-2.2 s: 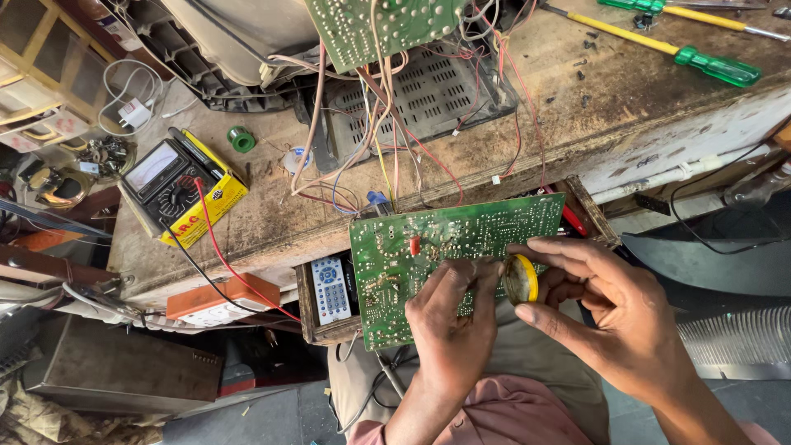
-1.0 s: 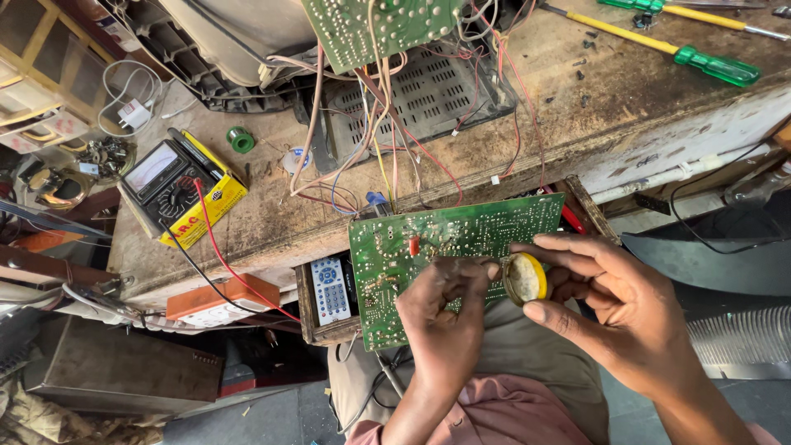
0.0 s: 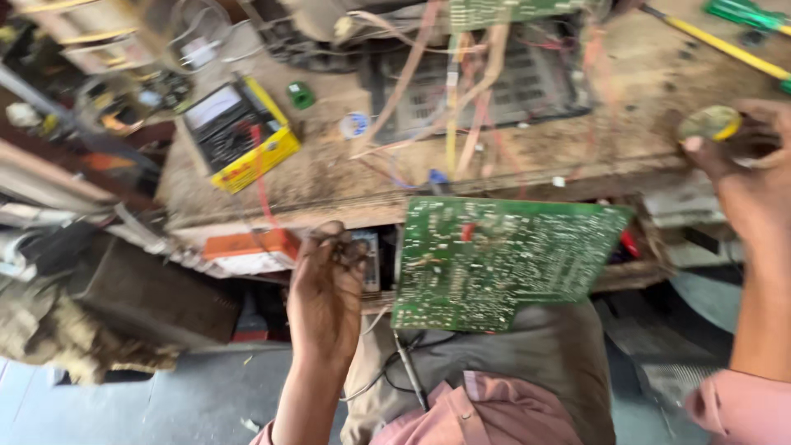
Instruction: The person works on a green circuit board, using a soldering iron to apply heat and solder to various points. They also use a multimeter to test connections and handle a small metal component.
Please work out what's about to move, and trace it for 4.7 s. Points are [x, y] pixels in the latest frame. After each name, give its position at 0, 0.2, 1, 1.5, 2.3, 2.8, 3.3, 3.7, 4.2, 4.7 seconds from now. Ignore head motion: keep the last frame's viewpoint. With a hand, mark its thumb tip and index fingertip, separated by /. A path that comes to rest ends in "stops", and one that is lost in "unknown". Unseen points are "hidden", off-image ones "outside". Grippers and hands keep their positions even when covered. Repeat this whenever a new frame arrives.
green and tan TV main circuit board: [504, 257] [498, 257] [513, 253] [478, 290] [410, 215] [412, 216] [401, 227] stops
small round yellow flux tin: [709, 126] [669, 122] stops
left hand: [326, 244]/[333, 231] [377, 282]/[375, 242] [405, 309]/[416, 277] [348, 427]/[369, 301] [435, 303]/[419, 252] [442, 341]/[423, 309] [467, 386]/[451, 335] [468, 387]/[456, 332] [451, 350]/[453, 341] [441, 341]/[448, 330]
right hand: [689, 138]/[734, 116] [676, 166]/[686, 154] [631, 263]/[639, 236] [594, 225]/[583, 191] [561, 240]/[553, 239] [532, 250]/[535, 221] [491, 386]/[467, 362] [492, 376]/[479, 360] [474, 346]/[465, 327] [478, 342]/[476, 321]

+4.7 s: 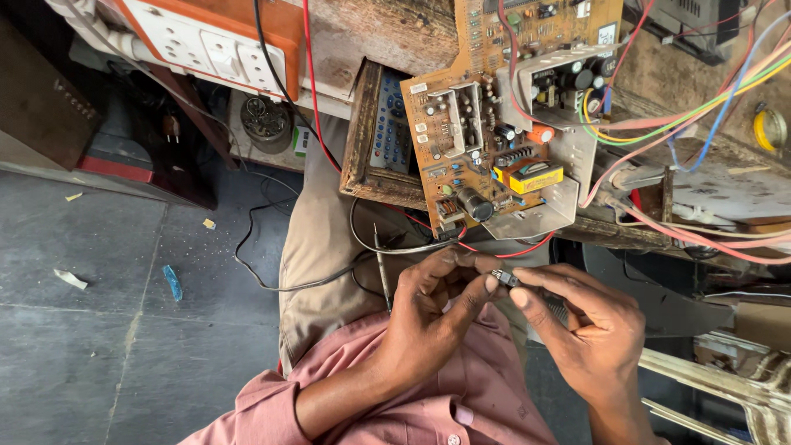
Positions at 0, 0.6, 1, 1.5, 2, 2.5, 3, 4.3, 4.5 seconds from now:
small black component with metal legs: [507, 279] [542, 238] [539, 221] [533, 221] stops
left hand: [492, 283]/[498, 271] [503, 297]/[509, 281] [505, 297]/[512, 276] [503, 299]/[513, 276] [504, 301]/[514, 276] [504, 301]/[517, 274] [505, 301]/[516, 272] [508, 305]/[521, 278] [508, 304]/[521, 279]
right hand: [519, 294]/[527, 270] [554, 260]/[564, 237] [548, 231]/[550, 224] [542, 225]/[543, 225] [537, 222]/[551, 223] [538, 227]/[550, 227] [537, 223]/[550, 227] [538, 222]/[547, 224] [540, 223]/[546, 219]

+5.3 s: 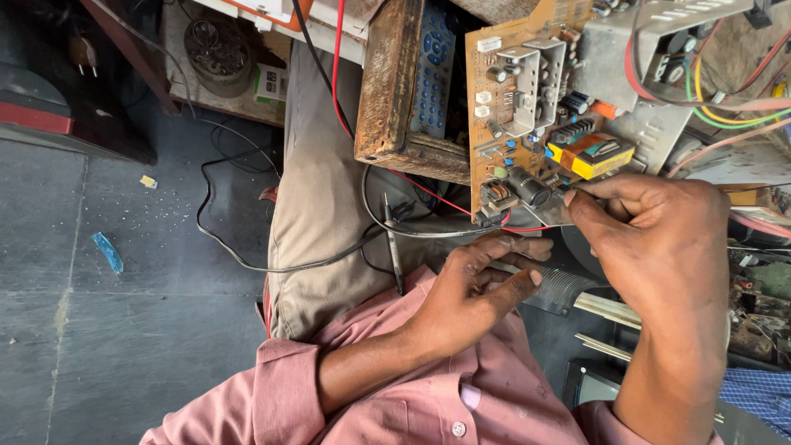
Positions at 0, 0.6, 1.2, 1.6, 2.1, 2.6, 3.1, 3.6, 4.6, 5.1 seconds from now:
green and tan TV main circuit board: [581, 77] [581, 77] [577, 78] [585, 66] [578, 63] [592, 47] outside outside hidden hidden
left hand: [537, 280]/[545, 253] [537, 274]/[535, 236] [524, 267]/[535, 228] [520, 270]/[528, 225] [517, 232]/[524, 221] [532, 229]/[533, 215] [660, 139]/[673, 120] unknown
right hand: [575, 200]/[580, 203] [575, 196]/[579, 200] [588, 235]/[584, 199] [609, 231]/[589, 192] [607, 222]/[598, 186] [637, 221]/[616, 176] [764, 152]/[701, 126] unknown

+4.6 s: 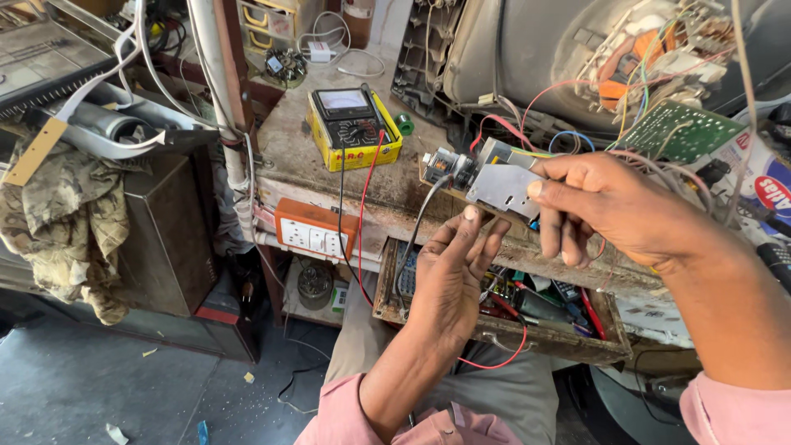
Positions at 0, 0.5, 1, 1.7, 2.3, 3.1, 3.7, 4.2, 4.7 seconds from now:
green and tan TV main circuit board: [507, 179] [506, 179] [507, 179] [508, 179] [509, 211] [514, 263] [505, 261] [499, 262] [480, 264]
left hand: [470, 215]/[480, 212] [476, 221]/[482, 214] [476, 223]/[483, 212] [485, 235]/[489, 209] [497, 265]/[492, 252] [505, 350]/[503, 334] [504, 357]/[494, 332] [516, 363]/[511, 349] [498, 372]/[485, 354]
right hand: [531, 188]/[522, 204] [531, 190]/[521, 207] [533, 189]/[523, 207] [542, 188]/[523, 196] [543, 235]/[526, 238] [579, 356]/[549, 327] [561, 351]/[548, 320] [646, 272]/[648, 265] [617, 254]/[620, 252]

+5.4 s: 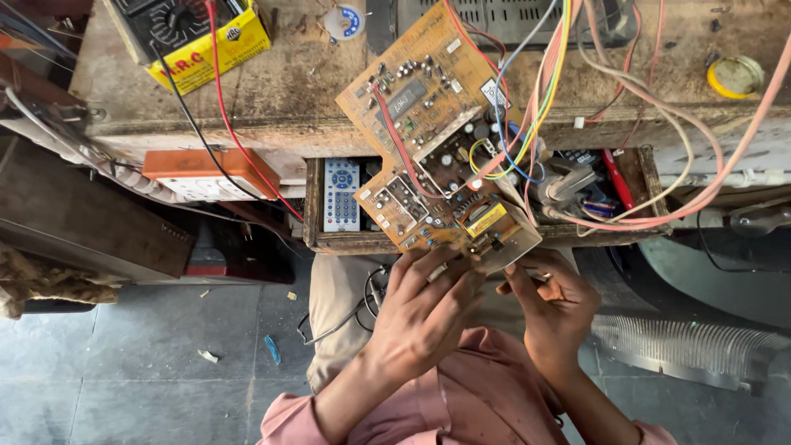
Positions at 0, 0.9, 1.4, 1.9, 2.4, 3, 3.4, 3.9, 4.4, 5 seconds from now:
left hand: [479, 323]/[474, 272] [478, 273]/[484, 248] [475, 274]/[485, 251] [477, 279]/[483, 246] [478, 277]/[483, 252] [481, 305]/[473, 295] [517, 355]/[514, 346] [524, 340]/[532, 342] [488, 264]/[490, 258] [489, 263]/[493, 257]
right hand: [511, 269]/[512, 258] [510, 263]/[520, 253] [507, 258]/[514, 250] [504, 286]/[504, 259] [518, 281]/[511, 261] [675, 57]/[683, 56] [694, 251]/[684, 265] [533, 340]/[538, 327] [512, 275]/[505, 273] [512, 262]/[506, 260]

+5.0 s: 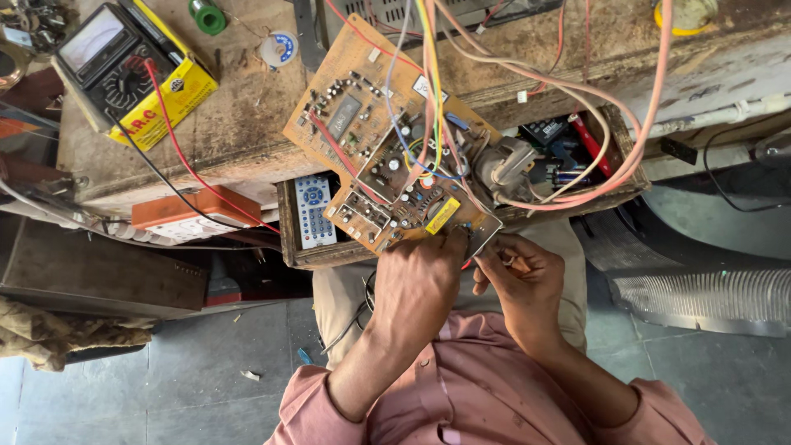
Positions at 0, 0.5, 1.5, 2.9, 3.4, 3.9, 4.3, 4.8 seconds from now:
green and tan TV main circuit board: [388, 148] [386, 151] [389, 151] [389, 147] [397, 150] [398, 148] stops
left hand: [450, 256]/[452, 250] [451, 253]/[458, 244] [455, 254]/[455, 252] [467, 263]/[455, 259] [461, 268]/[448, 261] [456, 264]/[443, 262] [456, 266]/[448, 260] [455, 276]/[448, 259]
right hand: [481, 251]/[476, 250] [482, 251]/[477, 250] [482, 251]/[478, 251] [477, 252]/[480, 248] [477, 247]/[476, 264] [482, 244]/[468, 251] [490, 243]/[477, 238] [491, 230]/[477, 255]

